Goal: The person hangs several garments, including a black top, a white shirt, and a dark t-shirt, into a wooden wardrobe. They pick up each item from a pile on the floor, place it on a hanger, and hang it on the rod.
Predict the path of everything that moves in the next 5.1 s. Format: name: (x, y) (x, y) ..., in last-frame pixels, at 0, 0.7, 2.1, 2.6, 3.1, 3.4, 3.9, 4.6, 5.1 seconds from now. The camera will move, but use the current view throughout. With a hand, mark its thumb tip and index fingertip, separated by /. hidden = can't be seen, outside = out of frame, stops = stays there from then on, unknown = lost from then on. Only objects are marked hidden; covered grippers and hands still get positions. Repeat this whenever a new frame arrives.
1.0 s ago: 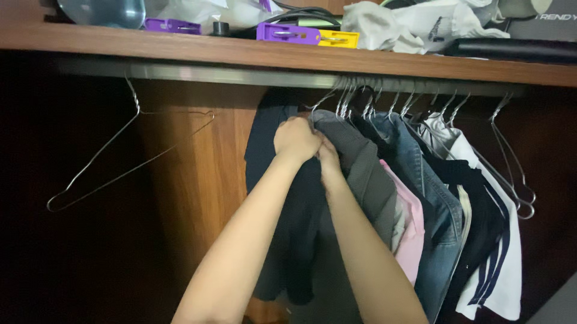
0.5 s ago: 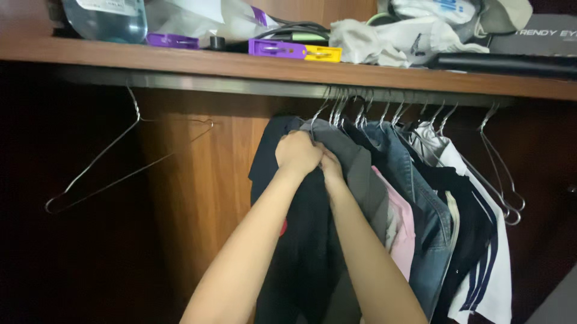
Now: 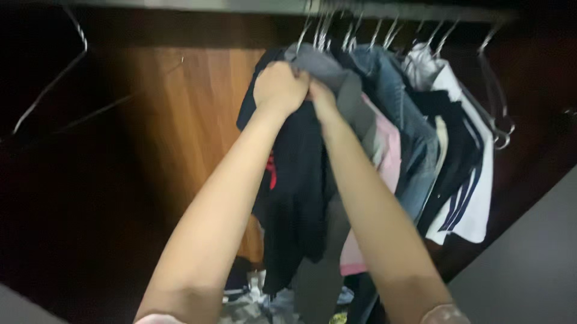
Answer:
black t-shirt with red print: (290, 171) (313, 154) (324, 228) stops
silver wire hanger: (81, 81) (81, 81) (165, 87) (186, 81) (240, 192) (267, 245) (278, 298) outside outside
left hand: (303, 74)/(290, 79) (306, 100)/(299, 90) (189, 118)/(200, 122) (175, 106)/(160, 113) (247, 229)/(225, 234) (264, 297)/(250, 297) outside outside outside
right hand: (308, 76)/(298, 74) (322, 96)/(326, 74) (183, 116)/(189, 96) (187, 102)/(185, 95) (247, 161)/(241, 173) (269, 214)/(262, 235) (289, 275)/(288, 280) outside outside

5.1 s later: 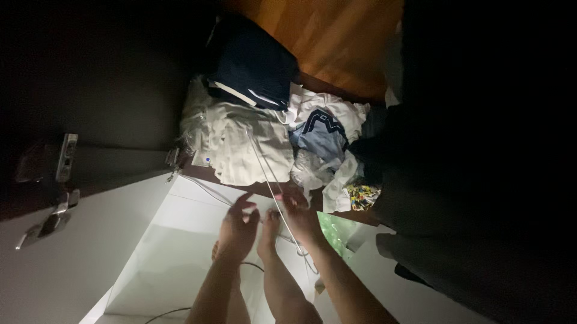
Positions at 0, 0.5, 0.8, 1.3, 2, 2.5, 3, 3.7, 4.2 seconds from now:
silver wire hanger: (281, 200) (263, 218) (262, 198) (273, 155) (290, 119) (263, 220) (281, 241) (325, 296) (417, 239)
dark navy garment: (252, 61) (252, 61) (252, 61) (252, 61) (233, 62) (251, 158) (254, 188) (256, 252) (265, 187)
left hand: (256, 210)/(250, 192) (250, 207)/(245, 191) (242, 205)/(234, 192) (248, 166)/(241, 151) (247, 103)/(249, 107) (253, 147)/(250, 161) (269, 187)/(270, 177) (254, 174)/(255, 170) (250, 177)/(249, 147)
right hand: (282, 196)/(278, 196) (259, 195)/(253, 202) (273, 188)/(267, 193) (259, 133)/(249, 112) (273, 91)/(265, 90) (259, 211)/(247, 206) (269, 205)/(293, 167) outside/(294, 255) (388, 251)/(372, 196)

